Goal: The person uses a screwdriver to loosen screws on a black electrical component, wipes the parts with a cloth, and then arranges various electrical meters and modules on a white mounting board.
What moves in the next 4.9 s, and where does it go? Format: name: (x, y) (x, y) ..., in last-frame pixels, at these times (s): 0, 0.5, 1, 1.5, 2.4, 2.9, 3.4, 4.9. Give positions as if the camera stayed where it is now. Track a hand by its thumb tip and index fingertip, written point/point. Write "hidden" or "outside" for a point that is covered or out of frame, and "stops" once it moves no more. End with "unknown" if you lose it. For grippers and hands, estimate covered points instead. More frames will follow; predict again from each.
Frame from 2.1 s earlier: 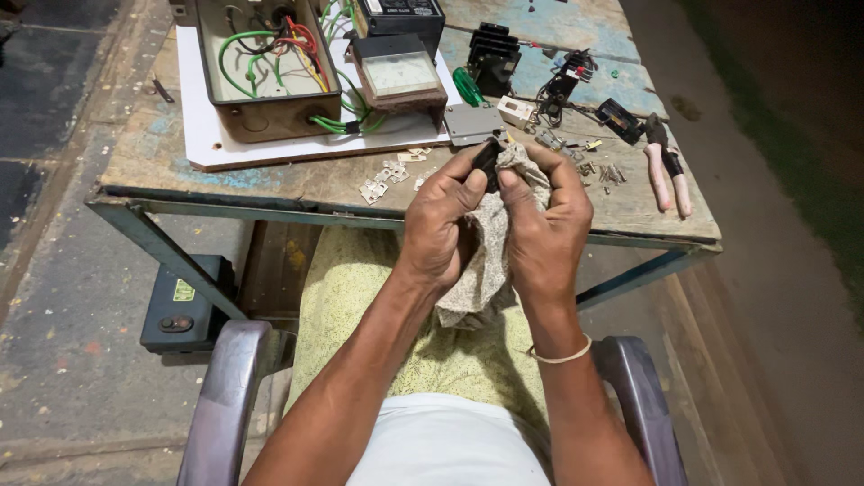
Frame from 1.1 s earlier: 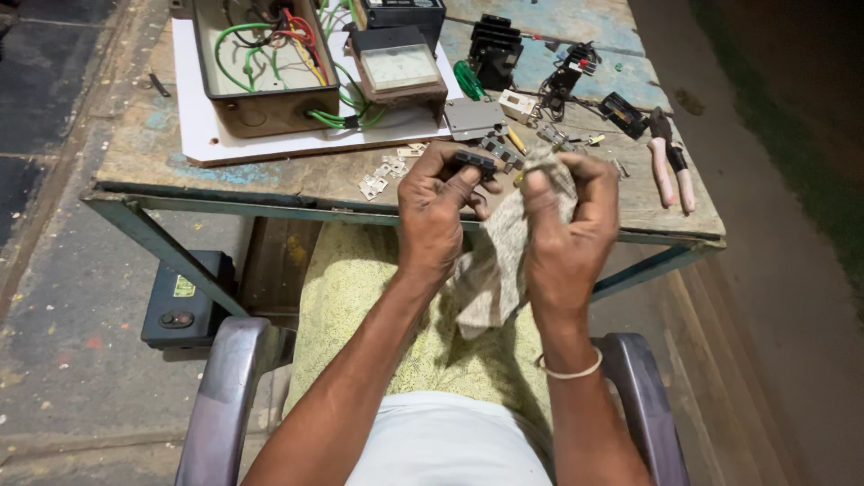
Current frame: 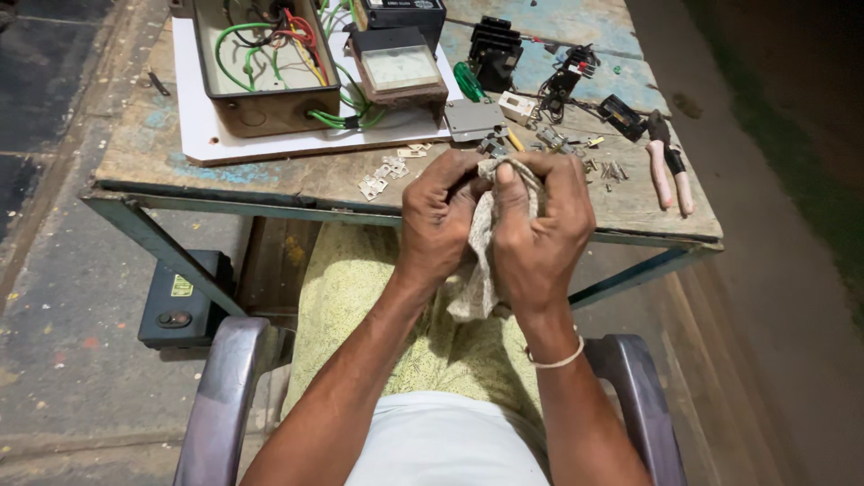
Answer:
grey-white cleaning cloth: (481, 240) (514, 237) (483, 242) (484, 243) (522, 252) (489, 255) (470, 260) (463, 269)
left hand: (478, 183)/(495, 168) (483, 183)/(494, 169) (474, 184)/(497, 165) (470, 181)/(490, 170) (494, 182)/(499, 164) (492, 173)/(492, 167) (474, 163)/(471, 153) (466, 163)/(466, 160)
right hand: (501, 172)/(507, 178) (549, 165)/(559, 160) (496, 181)/(497, 165) (498, 175)/(497, 166) (559, 173)/(558, 177) (516, 181)/(511, 172) (490, 196)/(495, 202) (486, 187)/(493, 197)

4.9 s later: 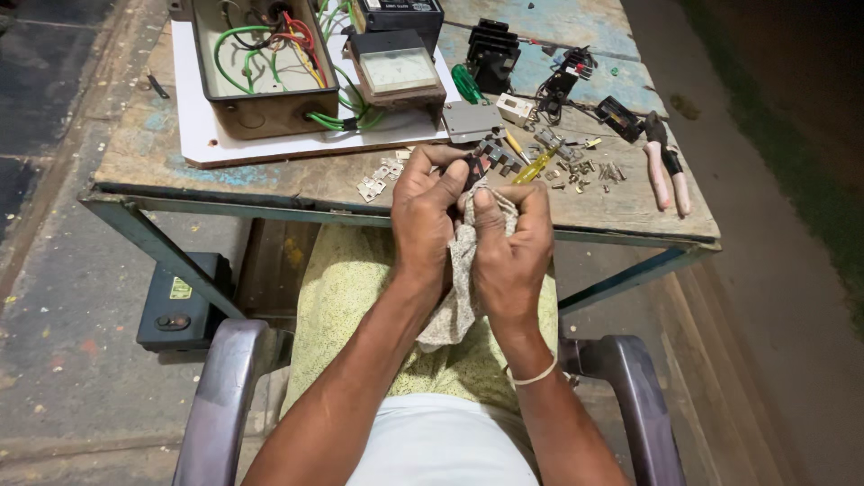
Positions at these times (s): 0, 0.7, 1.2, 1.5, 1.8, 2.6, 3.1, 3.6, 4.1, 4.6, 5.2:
grey-white cleaning cloth: (462, 270) (464, 254) (470, 254) (471, 255) (496, 242) (718, 191) (716, 137) (667, 174) (684, 124) (643, 123) (643, 123)
small black plastic contact block: (467, 175) (468, 168) (473, 165) (478, 168) (486, 174) (498, 191) (511, 161) (608, 220) (653, 178) (641, 184) (639, 171)
pink-handled pliers: (663, 163) (663, 163) (663, 163) (663, 163) (663, 163) (663, 163) (663, 163) (663, 163) (663, 163) (656, 132) (714, 151)
left hand: (464, 164)/(463, 160) (471, 161)/(482, 169) (468, 172)/(484, 171) (466, 166)/(484, 168) (490, 176)/(500, 177) (495, 177)/(495, 178) (511, 148)/(506, 159) (602, 231)/(603, 216) (659, 185)/(662, 181) (643, 190)/(641, 182) (634, 203)/(631, 191)
right hand: (484, 188)/(491, 198) (477, 184)/(501, 192) (472, 191)/(498, 198) (463, 198)/(490, 201) (518, 159)/(537, 175) outside/(849, 118) outside/(850, 51) (705, 116)/(719, 118) (697, 108)/(676, 124) (634, 176)/(654, 174) (702, 171)/(713, 170)

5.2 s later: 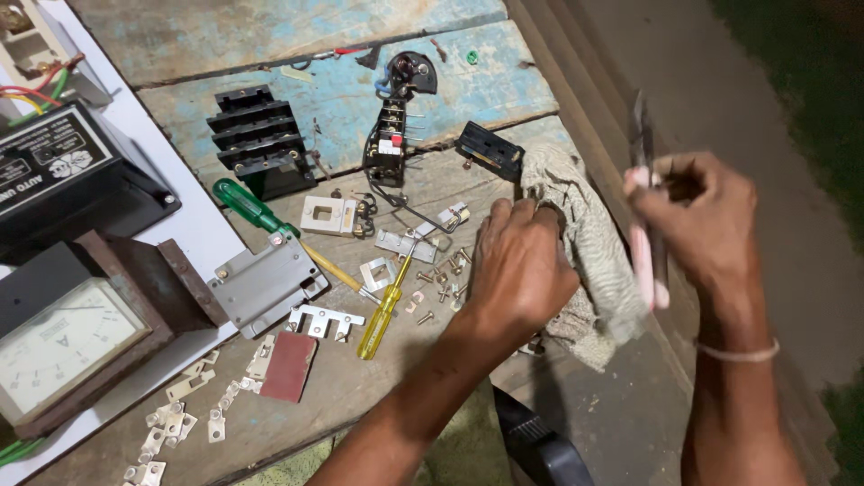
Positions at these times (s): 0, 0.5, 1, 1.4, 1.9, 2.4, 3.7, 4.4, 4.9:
small black plastic contact block: (551, 213) (536, 236) (515, 267) (425, 284) (502, 169) (502, 162) (359, 189) (353, 199) (359, 202)
pink-handled pliers: (644, 203) (578, 303) (578, 288) (578, 276) stops
black relay with red button and wires: (387, 142) (387, 142) (387, 142) (387, 142) (408, 138) (410, 141) (327, 232) (336, 234) (351, 234)
left hand: (550, 268)/(545, 242) (562, 292)/(540, 243) (490, 290)/(505, 256) (411, 300)/(421, 271) (401, 177)/(411, 106) (431, 182)/(411, 95) (367, 260)/(300, 174) (374, 258)/(308, 170) (379, 263)/(325, 172)
right hand: (637, 188)/(653, 175) (558, 253)/(587, 222) (543, 279)/(527, 249) (444, 294)/(439, 271) (529, 188)/(529, 156) (531, 179)/(525, 153) (375, 195)/(378, 159) (369, 209)/(365, 192) (372, 211)/(371, 195)

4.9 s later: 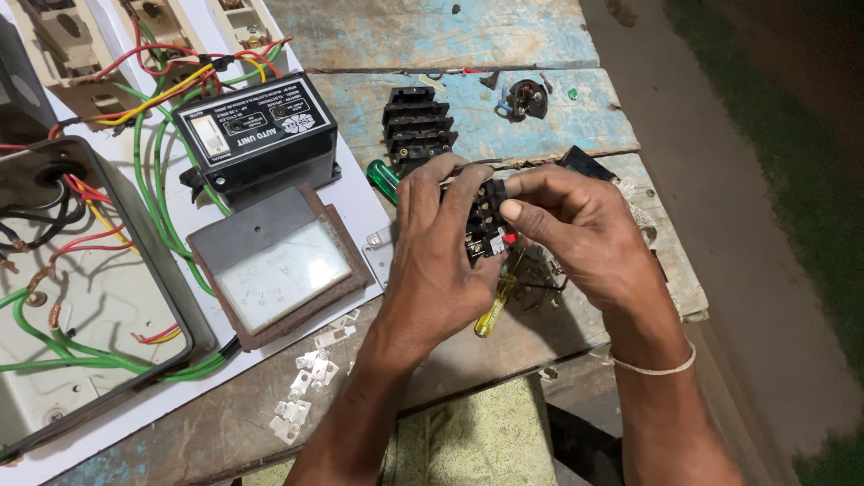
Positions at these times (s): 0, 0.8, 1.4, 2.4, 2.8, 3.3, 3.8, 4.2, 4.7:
small black plastic contact block: (493, 200) (513, 196) (541, 123) (519, 115) (523, 156) stops
black relay with red button and wires: (482, 227) (501, 225) (522, 138) (504, 143) (509, 162) stops
left hand: (499, 256)/(486, 168) (502, 266)/(492, 174) (476, 228)/(477, 190) (428, 239)/(423, 186) (342, 249)/(279, 176) (259, 367)/(261, 326) (339, 429)/(281, 363) (398, 412)/(336, 339) (379, 382)/(369, 329)
right hand: (508, 209)/(501, 196) (495, 222)/(514, 196) (532, 148)/(549, 110) (509, 140)/(545, 101) (408, 257)/(426, 213) (353, 374)/(357, 330) (328, 362)/(325, 346) (367, 351)/(367, 338) (456, 293)/(455, 278)

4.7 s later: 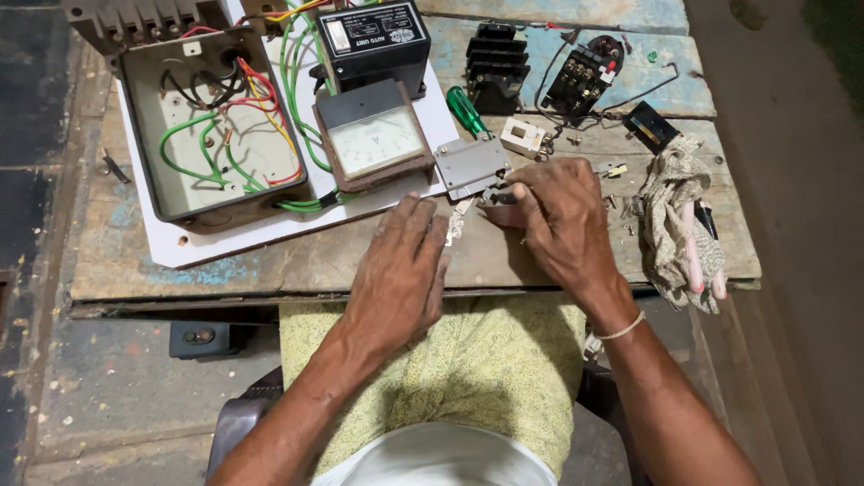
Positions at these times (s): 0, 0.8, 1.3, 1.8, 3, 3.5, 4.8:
grey metal base plate: (473, 165) (474, 166) (495, 170) (499, 170) (492, 169) (492, 169) (516, 172)
red sandpaper piece: (502, 216) (502, 216) (502, 216) hidden (596, 196) (602, 185) hidden
comb-shaped metal bracket: (499, 197) (557, 182) (589, 174) (604, 146) (625, 145) stops
yellow screwdriver: (553, 206) (553, 206) (553, 206) (553, 206) (589, 222) (606, 201) (607, 210)
left hand: (441, 262)/(438, 216) (469, 243)/(494, 194) (520, 281)/(518, 227) (522, 269)/(522, 233) (573, 206)/(586, 178) (551, 188)/(577, 182) (477, 219)/(490, 176)
right hand: (518, 188)/(518, 181) (506, 230)/(514, 201) (602, 187)/(609, 176) (613, 169)/(619, 144) (574, 239)/(593, 202) (586, 238)/(603, 218) (503, 220)/(526, 158)

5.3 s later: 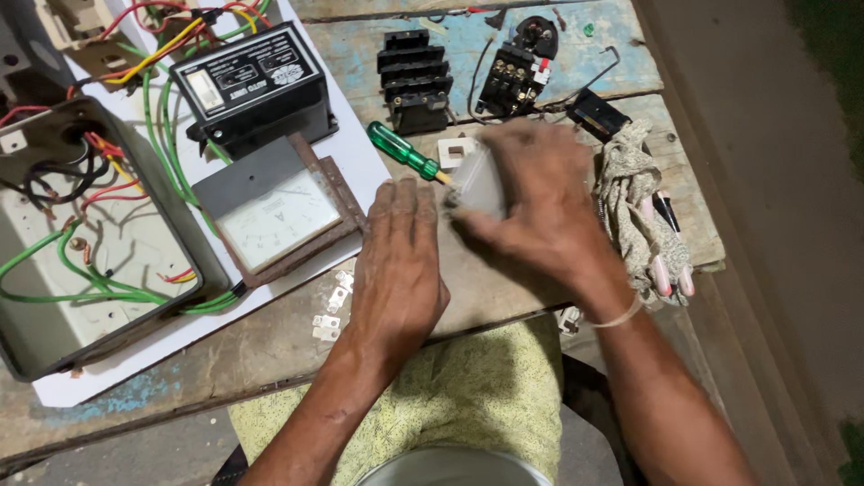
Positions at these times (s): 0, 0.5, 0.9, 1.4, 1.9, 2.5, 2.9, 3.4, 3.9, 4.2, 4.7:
grey metal base plate: (478, 186) (553, 173) (550, 197) stops
white mounting board with meter, box and modules: (149, 142) (149, 142) (149, 142) (145, 141) (127, 115) (98, 117) (111, 115) (106, 123) stops
bunch of small silver contact plates: (336, 300) (336, 300) (336, 300) (336, 300) (336, 300) (338, 299) (397, 284) (441, 248) hidden hidden hidden
left hand: (412, 258)/(421, 186) (459, 270)/(462, 219) (339, 273)/(343, 209) (303, 255)/(278, 131) (292, 221)/(255, 96) (285, 205)/(225, 76) (282, 211)/(241, 88) (301, 217)/(257, 98) (370, 216)/(376, 171) (377, 228)/(384, 185) (345, 193)/(290, 104)
right hand: (456, 215)/(479, 137) (526, 191)/(553, 141) (419, 239)/(419, 206) (399, 231)/(399, 185) (397, 189)/(399, 153) (330, 307)/(335, 260) (384, 261)/(389, 252) (321, 330)/(322, 304) (428, 249)/(433, 235) (466, 226)/(470, 217) (435, 175)/(439, 148)

